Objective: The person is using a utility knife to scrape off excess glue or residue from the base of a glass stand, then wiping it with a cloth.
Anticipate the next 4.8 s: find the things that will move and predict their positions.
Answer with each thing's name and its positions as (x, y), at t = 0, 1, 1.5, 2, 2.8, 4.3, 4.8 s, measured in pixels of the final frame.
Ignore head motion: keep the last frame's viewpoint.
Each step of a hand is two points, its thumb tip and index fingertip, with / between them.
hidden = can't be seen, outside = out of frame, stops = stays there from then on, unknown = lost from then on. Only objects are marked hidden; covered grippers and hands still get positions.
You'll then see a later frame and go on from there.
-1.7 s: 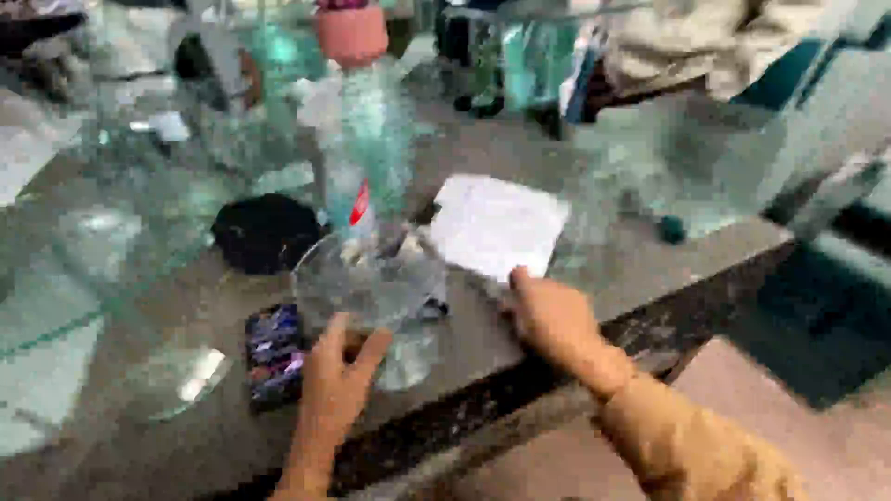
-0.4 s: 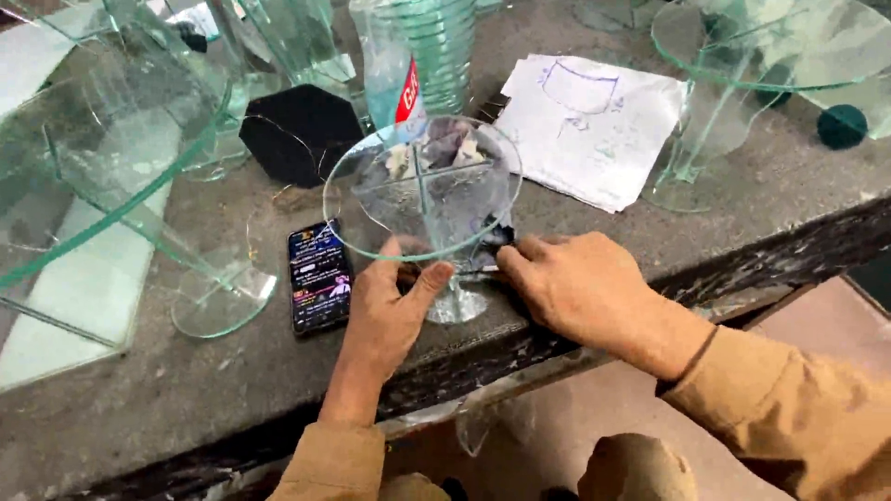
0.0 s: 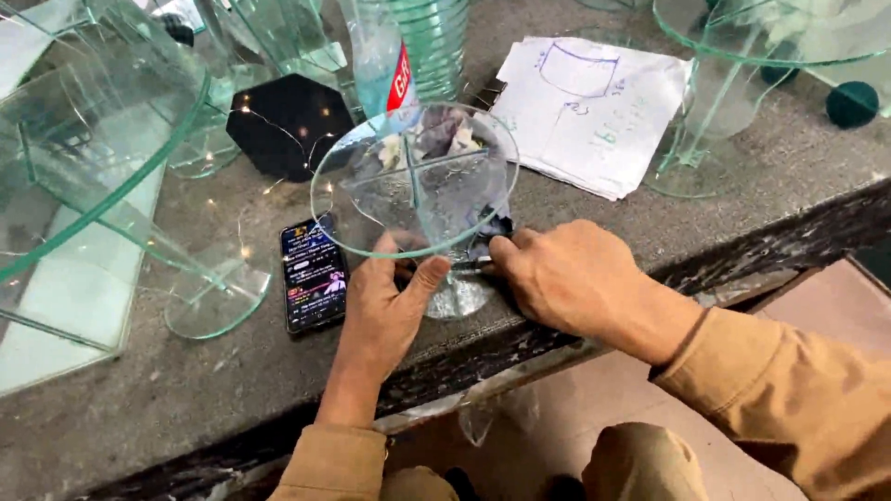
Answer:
left hand: (447, 251)/(436, 248) (445, 249)/(434, 248) (456, 254)/(432, 249) (458, 255)/(430, 229) (453, 261)/(432, 249) (453, 259)/(436, 260) (455, 261)/(435, 261)

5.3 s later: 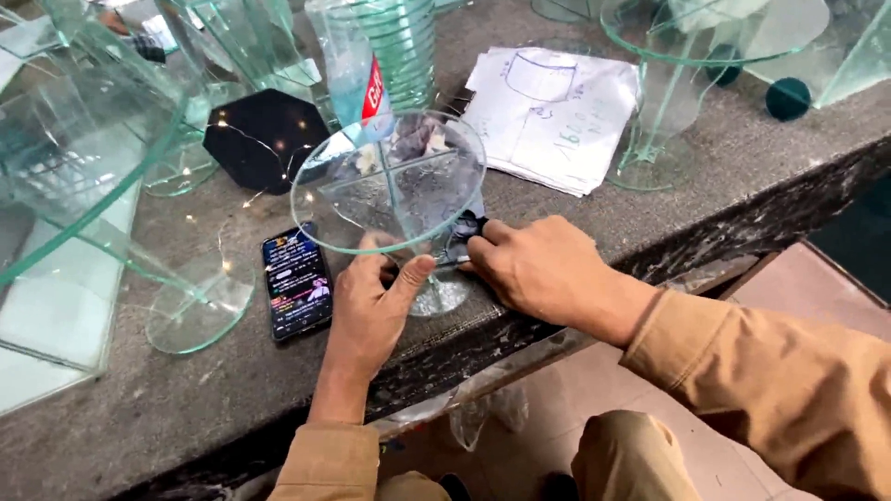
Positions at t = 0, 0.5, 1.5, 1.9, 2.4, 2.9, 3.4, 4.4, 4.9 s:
small round glass stand: (405, 216) (404, 219) (409, 218) (408, 216) (407, 215) (413, 217) (412, 213) (407, 219) (385, 219)
metal utility knife: (455, 264) (459, 274) (520, 185) (588, 200) stops
gray patterned cloth: (425, 178) (425, 178) (425, 178) (432, 176) (490, 249) (485, 259) (540, 272) (465, 299) (582, 275)
left hand: (432, 254)/(419, 260) (430, 258)/(412, 261) (443, 257)/(406, 244) (426, 253)/(405, 270) (427, 246)/(410, 245) (424, 243)/(405, 240) (423, 247)/(404, 239) (438, 246)/(400, 217) (392, 233)/(383, 193)
right hand: (470, 262)/(489, 263) (471, 266)/(491, 265) (531, 200)/(530, 186) (443, 193)/(433, 179) (459, 286)/(461, 255) (450, 306)/(443, 262) (547, 266)/(532, 248) (465, 309)/(452, 275) (585, 254)/(589, 231)

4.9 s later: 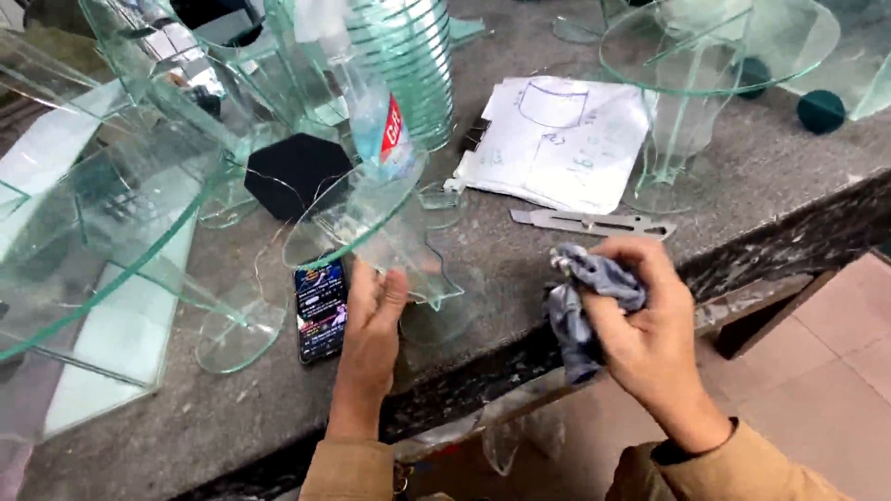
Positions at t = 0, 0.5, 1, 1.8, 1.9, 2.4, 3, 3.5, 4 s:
small round glass stand: (394, 253) (415, 253) (431, 258) (426, 255) (429, 255) (443, 254) (435, 252) (427, 251) (434, 259)
gray patterned cloth: (585, 306) (528, 295) (501, 325) (504, 308) (484, 329) (487, 315) (512, 264) (463, 276) (469, 268)
left hand: (397, 268)/(394, 228) (416, 276)/(409, 242) (456, 291)/(431, 290) (415, 276)/(412, 260) (413, 275)/(410, 246) (424, 278)/(437, 288) (423, 275)/(410, 232) (411, 263)/(417, 241) (419, 270)/(421, 249)
right hand: (588, 285)/(590, 262) (525, 282)/(519, 260) (507, 313)/(488, 293) (499, 300)/(499, 268) (486, 312)/(482, 276) (478, 268)/(495, 282) (506, 247)/(517, 213) (460, 256)/(453, 264) (464, 243)/(456, 255)

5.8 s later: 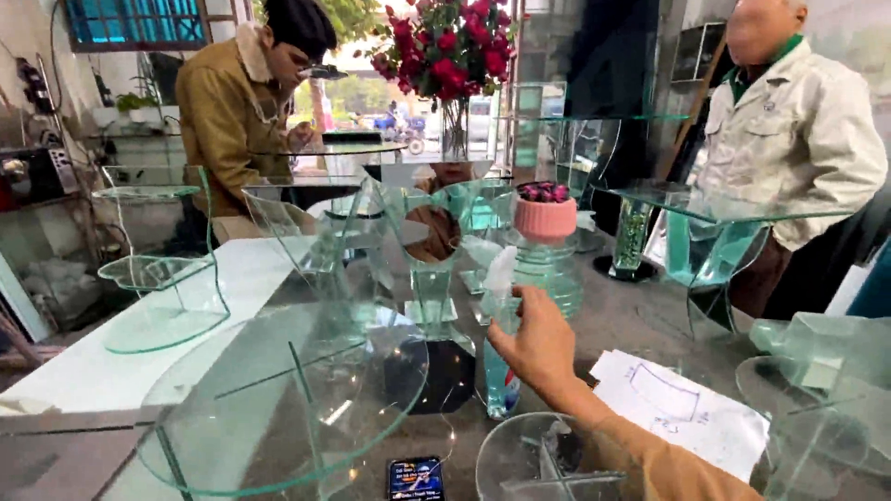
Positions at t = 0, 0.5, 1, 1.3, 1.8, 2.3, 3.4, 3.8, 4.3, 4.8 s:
small round glass stand: hidden hidden outside (545, 499) outside outside outside outside outside outside
glass cleaner spray bottle: (501, 348) (508, 352) (619, 371) outside outside outside outside outside outside outside
right hand: (491, 326)/(513, 298) (517, 318)/(520, 295) (606, 280)/(613, 257) outside outside outside outside outside outside outside

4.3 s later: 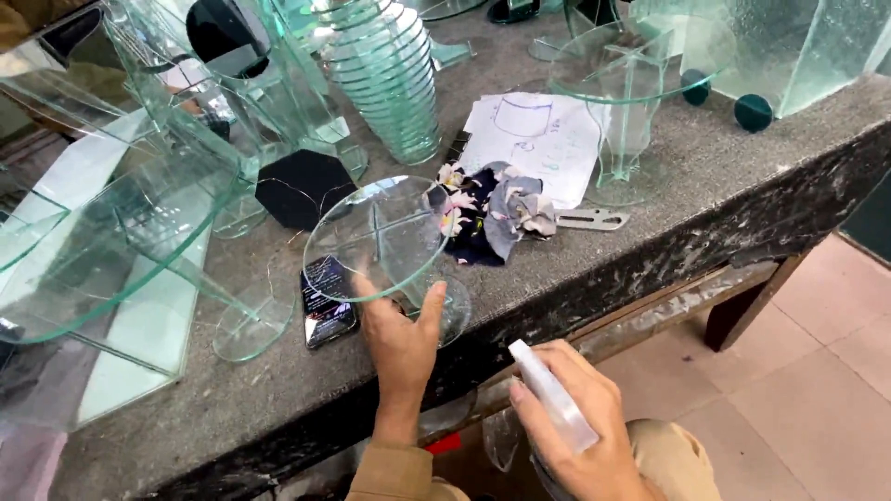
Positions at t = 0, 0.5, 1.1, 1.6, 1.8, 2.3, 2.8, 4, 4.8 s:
small round glass stand: (397, 264) (401, 268) (407, 270) (439, 257) (436, 262) (427, 274) (407, 261) stops
gray patterned cloth: (493, 212) (493, 212) (493, 212) (493, 212) (493, 212) (493, 212) (483, 194) (468, 254) (478, 263)
glass cleaner spray bottle: (554, 429) (523, 411) (607, 274) (369, 79) (352, 123) (358, 132) stops
left hand: (440, 283)/(374, 253) (389, 299)/(369, 255) (420, 295)/(394, 259) (459, 298)/(422, 280) unknown
right hand: (513, 380)/(516, 386) (467, 356)/(493, 383) (560, 191)/(567, 170) outside (273, 47)/(287, 66) (344, 116)/(352, 83) (471, 235)/(465, 223) (449, 276)/(434, 271) (479, 256)/(473, 247)

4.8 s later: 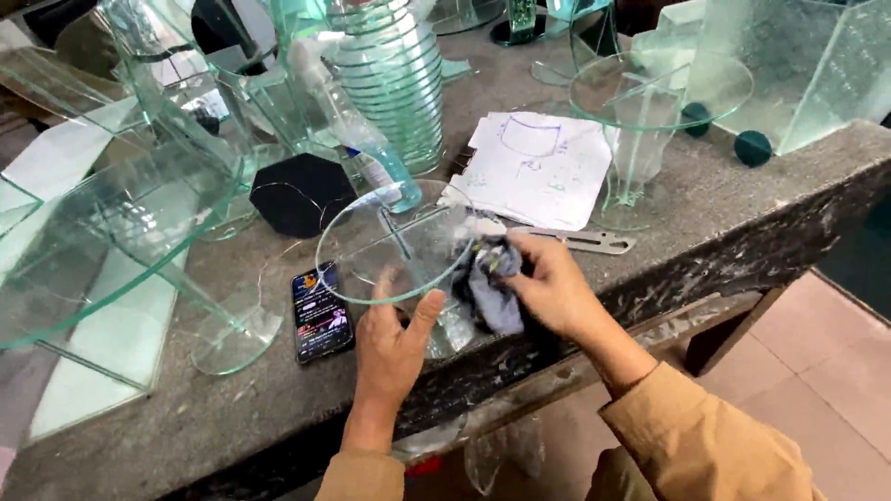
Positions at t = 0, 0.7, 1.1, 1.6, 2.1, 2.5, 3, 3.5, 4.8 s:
gray patterned cloth: (490, 278) (479, 292) (484, 287) (474, 293) (483, 274) (483, 287) (475, 281) (516, 237) (478, 281)
left hand: (438, 293)/(396, 266) (436, 290)/(399, 263) (439, 288)/(400, 261) (439, 286)/(400, 261) (437, 287)/(398, 266) (437, 284)/(399, 263) (437, 285)/(400, 261) (410, 283)/(396, 265) (395, 273)/(387, 239)
right hand: (489, 272)/(483, 262) (477, 302)/(461, 286) (491, 294)/(462, 282) (482, 299)/(483, 289) (501, 284)/(466, 259) (469, 309)/(465, 290) (477, 300)/(463, 293) (493, 228)/(500, 215) (460, 310)/(464, 307)

